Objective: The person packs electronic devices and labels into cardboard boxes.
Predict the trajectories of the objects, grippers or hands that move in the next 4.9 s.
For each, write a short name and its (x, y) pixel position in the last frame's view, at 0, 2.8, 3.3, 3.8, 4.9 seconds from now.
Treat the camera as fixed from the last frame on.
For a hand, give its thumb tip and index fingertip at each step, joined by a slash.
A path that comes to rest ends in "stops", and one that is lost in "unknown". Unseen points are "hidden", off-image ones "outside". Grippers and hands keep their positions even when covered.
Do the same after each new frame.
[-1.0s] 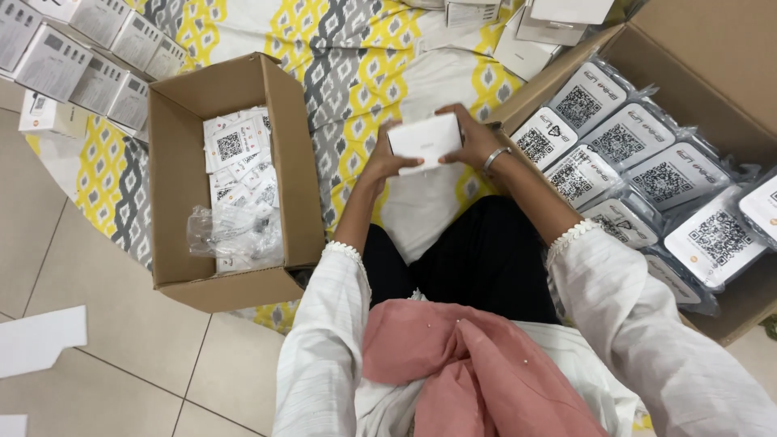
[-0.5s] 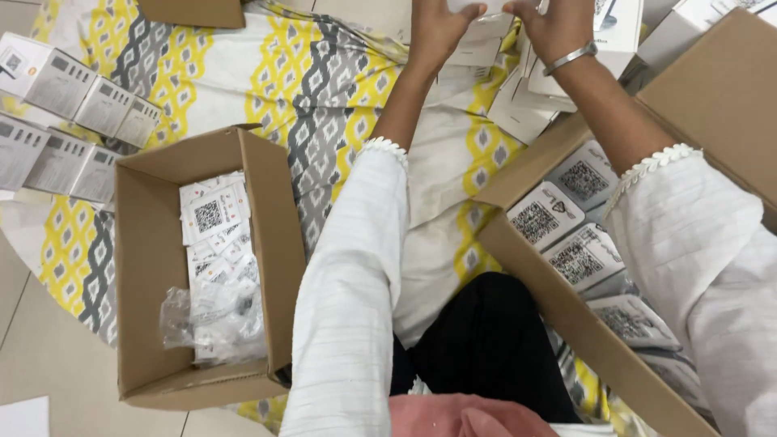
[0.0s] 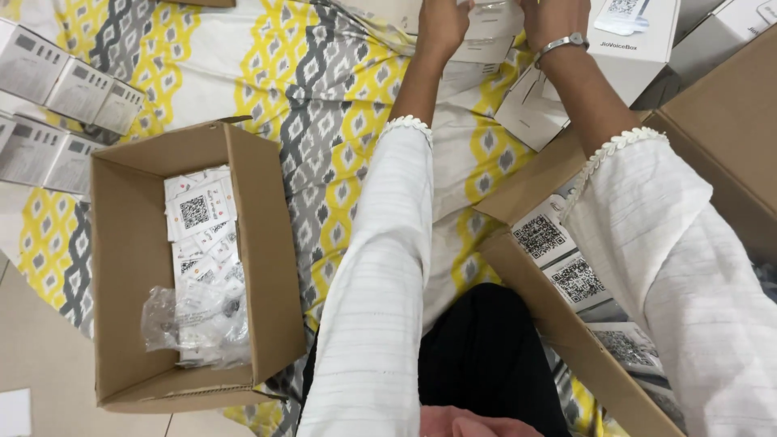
stack of white product boxes: (27, 152) (51, 173) (142, 126) (339, 99) (330, 165)
left hand: (470, 4)/outside (36, 156)/(80, 142) (54, 111)/(118, 96) (280, 73)/(323, 74) (276, 162)/(259, 129)
right hand: outside (229, 231)/(229, 202) unknown

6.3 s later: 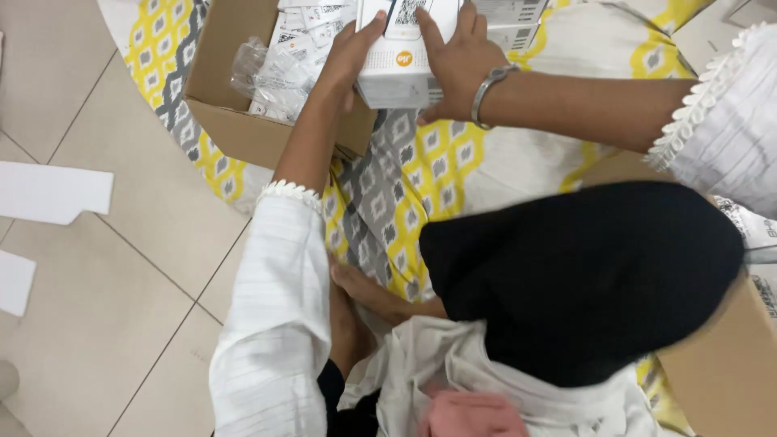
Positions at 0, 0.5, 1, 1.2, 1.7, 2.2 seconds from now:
white product box: (404, 51) (443, 86) hidden hidden hidden hidden
white product box: hidden hidden (214, 22) outside outside outside
open brown cardboard carton with labels: (285, 73) (286, 75) (327, 61) stops
left hand: (380, 17)/(381, 21) (390, 38)/(386, 28) (192, 38)/(176, 33) (188, 28)/(152, 15) outside outside
right hand: (423, 123)/(427, 4) (426, 115)/(443, 81) (233, 31)/(246, 16) (225, 30)/outside (271, 37)/outside (265, 33)/outside

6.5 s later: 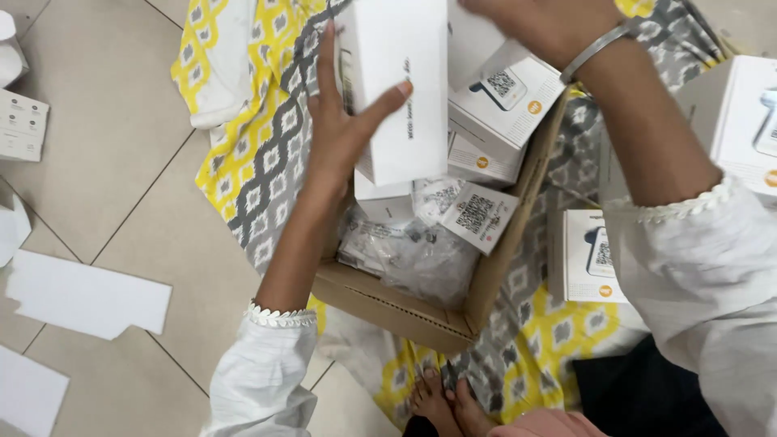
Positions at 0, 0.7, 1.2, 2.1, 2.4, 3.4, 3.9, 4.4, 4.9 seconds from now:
white product box: (595, 256) (606, 254) (625, 252) (613, 234) (611, 292) (578, 273) (612, 274) (611, 283) (596, 268)
white product box: (395, 91) (412, 194) stops
open brown cardboard carton with labels: (437, 182) (415, 180) (404, 183) (391, 175) stops
left hand: (403, 96)/(324, 32) (490, 219)/(536, 187) (500, 194)/(506, 172) (571, 230)/(550, 210) (572, 288)/(569, 237) (542, 251)/(540, 228) (572, 299)/(571, 251) (560, 266)/(550, 256) (563, 264)/(548, 257)

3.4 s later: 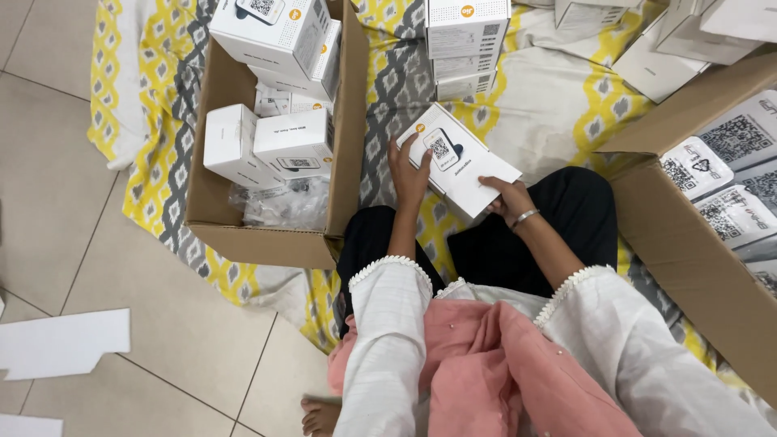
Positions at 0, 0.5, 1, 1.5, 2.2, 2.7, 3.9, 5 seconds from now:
white product box: (452, 158) (446, 133) (452, 141) (449, 140) (438, 127) (453, 138) (453, 138) (447, 131)
plastic-wrapped QR code device: (692, 168) (692, 168) (692, 168) (692, 168) (692, 168) (692, 168) (662, 143) (450, 149)
left hand: (429, 156)/(419, 137) (445, 176)/(422, 132) (421, 150)/(419, 148) (411, 139)/(406, 143) (400, 69)/(332, 61) (644, 91)/(653, 46) (504, 144)/(508, 133) (421, 114)/(418, 80)
right hand: (481, 176)/(485, 184) (467, 148)/(456, 147) (443, 172)/(451, 148) (440, 175)/(444, 166) (433, 179)/(441, 175) (695, 107)/(700, 96) (657, 145)/(703, 102) (467, 159)/(463, 160)

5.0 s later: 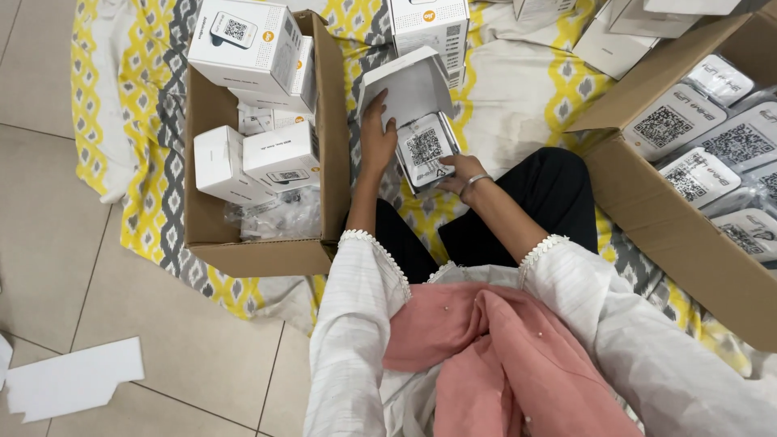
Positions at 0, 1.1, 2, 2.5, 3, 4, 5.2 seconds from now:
white product box: (419, 134) (410, 145) (371, 145) (371, 145) (371, 145) (371, 145) (410, 141)
white product box: (282, 157) (282, 157) (293, 151) (247, 150) (254, 191) (257, 198) (257, 198)
white QR code label: hidden hidden hidden (313, 165) (315, 170) (402, 140) (419, 160)
left hand: (392, 120)/(385, 88) (419, 195)/(409, 151) (288, 172)/(273, 124) (267, 175)/(213, 157) (279, 209)/(229, 173) (358, 173)/(344, 157) (355, 125)/(361, 119)
right hand: (443, 158)/(440, 160) (446, 187)/(433, 151) (344, 184)/(322, 171) (340, 179)/(319, 168) (345, 194)/(323, 156) (426, 159)/(428, 162) (431, 189)/(423, 156)

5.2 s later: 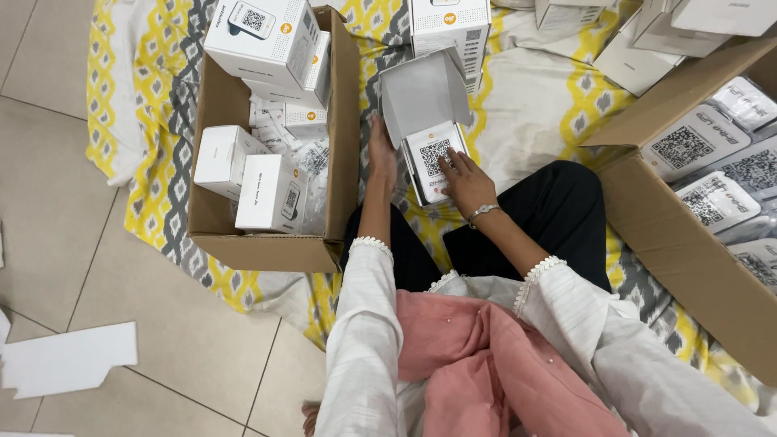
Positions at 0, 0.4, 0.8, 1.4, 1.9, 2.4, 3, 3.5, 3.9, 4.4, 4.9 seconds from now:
white product box: (432, 140) (437, 150) (437, 159) (436, 157) (439, 161) (436, 169) (434, 157) (430, 153) (438, 161) (550, 65) outside
white QR code label: (437, 159) (440, 160) (442, 177) (442, 177) hidden hidden hidden hidden hidden hidden hidden
left hand: (374, 118)/(380, 112) (381, 136)/(392, 119) (376, 125)/(395, 114) (395, 121)/(405, 115) (406, 138)/(406, 121) (417, 170)/(411, 173) (406, 128)/(418, 132) (419, 158)/(394, 144) (433, 180)/(406, 147) (523, 121)/(503, 55) (548, 65)/(560, 1)
right hand: (446, 191)/(441, 156) (455, 181)/(456, 156) (481, 144)/(474, 132) (479, 145)/(472, 132) (493, 143)/(479, 137) (448, 172)/(464, 150) (451, 122)/(450, 134) (447, 146)/(467, 114) (453, 169)/(455, 127) (537, 117)/(559, 55) (595, 41)/outside

